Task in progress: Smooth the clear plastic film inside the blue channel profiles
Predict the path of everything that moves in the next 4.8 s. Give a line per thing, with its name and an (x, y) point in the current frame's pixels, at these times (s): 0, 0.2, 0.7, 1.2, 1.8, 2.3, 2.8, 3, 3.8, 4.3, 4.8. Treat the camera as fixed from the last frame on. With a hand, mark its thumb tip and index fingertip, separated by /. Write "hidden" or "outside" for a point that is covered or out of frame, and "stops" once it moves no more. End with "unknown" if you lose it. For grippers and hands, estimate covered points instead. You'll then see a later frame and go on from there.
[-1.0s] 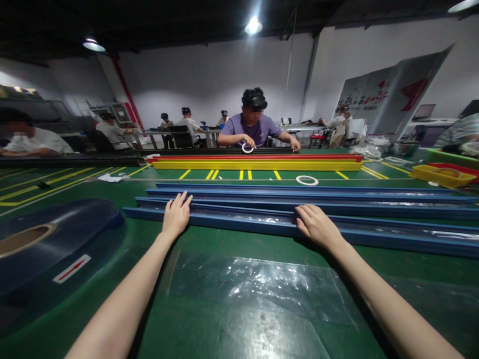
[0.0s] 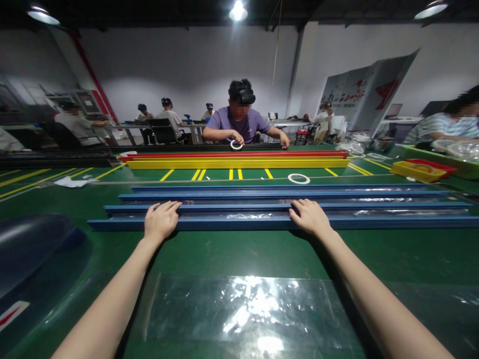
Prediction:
long blue channel profile: (271, 192) (271, 192) (271, 192) (271, 192) (271, 192) (272, 192) (273, 193) (273, 193) (270, 188) (276, 197) (286, 229)
left hand: (174, 212)/(181, 204) (175, 209)/(181, 202) (177, 205)/(183, 199) (179, 201)/(185, 196) (219, 189)/(220, 180) (242, 188)/(239, 180) (245, 190)/(240, 179) (246, 189)/(240, 179) (245, 185)/(239, 169) (263, 196)/(255, 172) (293, 241)/(276, 207)
right hand: (290, 211)/(291, 207) (288, 208)/(290, 205) (286, 204)/(287, 200) (284, 201)/(285, 198) (270, 187)/(269, 179) (262, 186)/(260, 182) (259, 189)/(262, 179) (259, 188)/(263, 179) (266, 185)/(269, 170) (292, 192)/(295, 168) (321, 234)/(322, 209)

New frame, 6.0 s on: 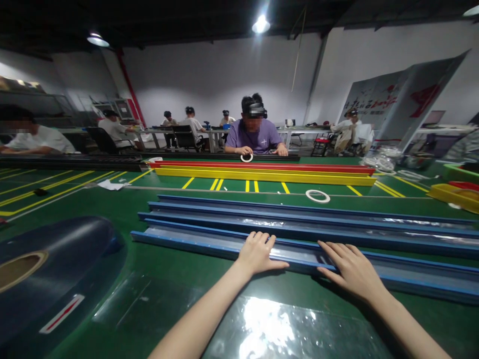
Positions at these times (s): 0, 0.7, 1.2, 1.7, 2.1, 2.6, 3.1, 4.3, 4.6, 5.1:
long blue channel profile: (293, 254) (277, 251) (263, 248) (236, 246) (209, 238) (187, 236) (167, 232) (170, 240) (168, 241) (176, 243)
clear plastic film strip: (348, 337) (348, 337) (348, 337) (348, 337) (348, 337) (348, 337) (348, 337) (348, 337) (348, 337) outside
left hand: (288, 269)/(275, 238) (223, 249)/(223, 229) (213, 243)/(221, 232) (268, 248)/(268, 240) (230, 237)/(234, 231) (215, 236)/(218, 229) (269, 249)/(269, 240) (267, 250)/(268, 240) (273, 252)/(272, 249) outside/(291, 299)
right hand: (321, 267)/(318, 243) (339, 260)/(338, 246) (316, 251)/(320, 250) (277, 249)/(279, 247) (323, 255)/(322, 248) (321, 254)/(320, 252) (292, 251)/(293, 251) (312, 258)/(310, 248) stops

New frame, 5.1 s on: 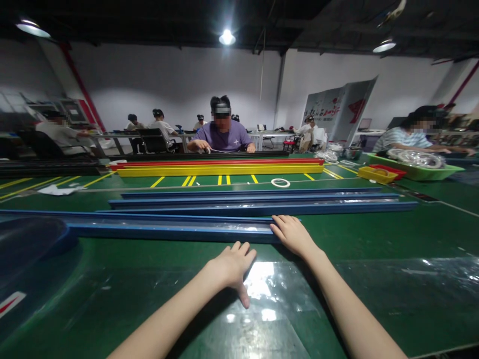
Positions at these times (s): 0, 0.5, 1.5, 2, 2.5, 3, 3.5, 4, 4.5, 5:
clear plastic film strip: (308, 286) (309, 283) (264, 230) (217, 224) (194, 225) (182, 224) (159, 223) (145, 224) (141, 224) (139, 225)
left hand: (246, 305)/(256, 259) (248, 273)/(246, 252) (203, 219)/(199, 217) (180, 205)/(172, 205) (239, 227)/(236, 214) (255, 243)/(256, 226) (248, 238)/(252, 224) (254, 241)/(255, 230) (253, 244)/(259, 231) (248, 241)/(249, 228)
right hand: (272, 225)/(271, 217) (272, 226)/(271, 218) (284, 223)/(275, 214) (275, 221)/(273, 217) (271, 224)/(272, 226) (269, 226)/(268, 220) (268, 228)/(270, 228) (271, 232)/(270, 226) (281, 232)/(282, 234) (287, 228)/(286, 229)

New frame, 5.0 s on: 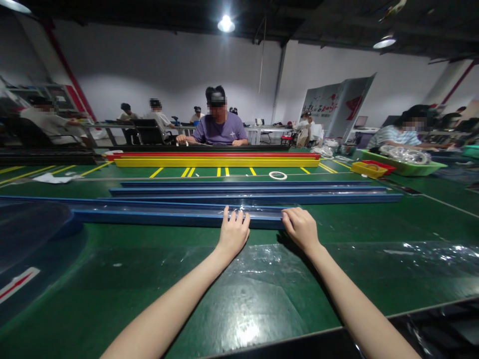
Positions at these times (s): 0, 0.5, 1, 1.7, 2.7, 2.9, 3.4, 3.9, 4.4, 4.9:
long blue channel profile: (142, 214) (142, 214) (141, 215) (141, 215) (141, 215) (141, 215) (142, 215) (141, 215) (144, 214) (152, 214)
left hand: (248, 227)/(249, 215) (253, 229)/(259, 218) (248, 226)/(250, 216) (252, 229)/(257, 216) (251, 228)/(255, 216) (247, 226)/(251, 213) (252, 230)/(258, 217) (246, 227)/(249, 215) (249, 229)/(255, 216) (258, 224)/(261, 218)
right hand: (284, 215)/(283, 217) (276, 221)/(277, 224) (293, 212)/(294, 220) (277, 220)/(273, 219) (286, 216)/(285, 216) (297, 212)/(300, 220) (277, 224)/(272, 215) (287, 217)/(286, 221) (295, 211)/(290, 211) (313, 210)/(307, 215)

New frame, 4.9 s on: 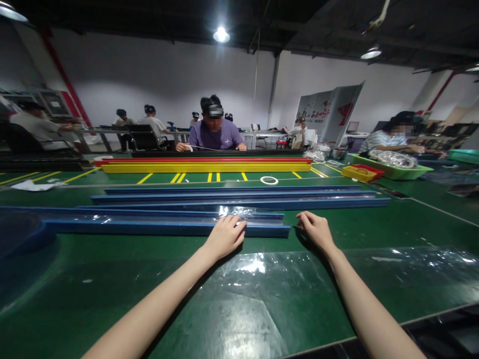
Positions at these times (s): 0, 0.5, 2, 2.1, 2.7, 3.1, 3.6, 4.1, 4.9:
left hand: (243, 232)/(247, 225) (239, 232)/(244, 222) (240, 230)/(237, 225) (240, 230)/(237, 225) (240, 229)/(234, 227) stops
right hand: (300, 216)/(296, 221) (281, 229)/(280, 221) (283, 230)/(280, 227) (283, 229)/(279, 227) (283, 230)/(280, 228) stops

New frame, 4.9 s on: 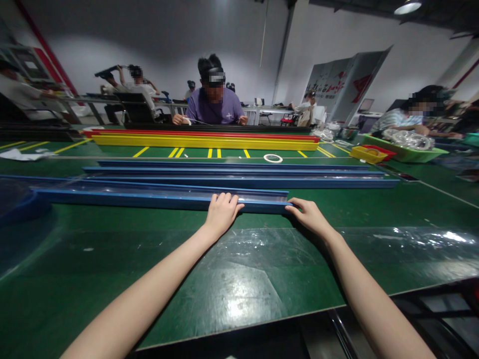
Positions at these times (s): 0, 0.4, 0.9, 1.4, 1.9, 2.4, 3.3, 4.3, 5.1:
long blue channel profile: (125, 194) (125, 195) (125, 195) (125, 195) (126, 195) (126, 195) (124, 194) (113, 194) (128, 196)
clear plastic film strip: (127, 190) (127, 191) (127, 191) (126, 191) (127, 191) (127, 191) (126, 190) (114, 190) (130, 191)
right hand: (287, 207)/(285, 208) (287, 207)/(285, 209) (287, 207)/(285, 209) (288, 207)/(286, 206) (287, 207)/(290, 209) (287, 207)/(290, 209) (286, 203)/(288, 207) (263, 193)/(265, 201) (286, 193)/(287, 204)

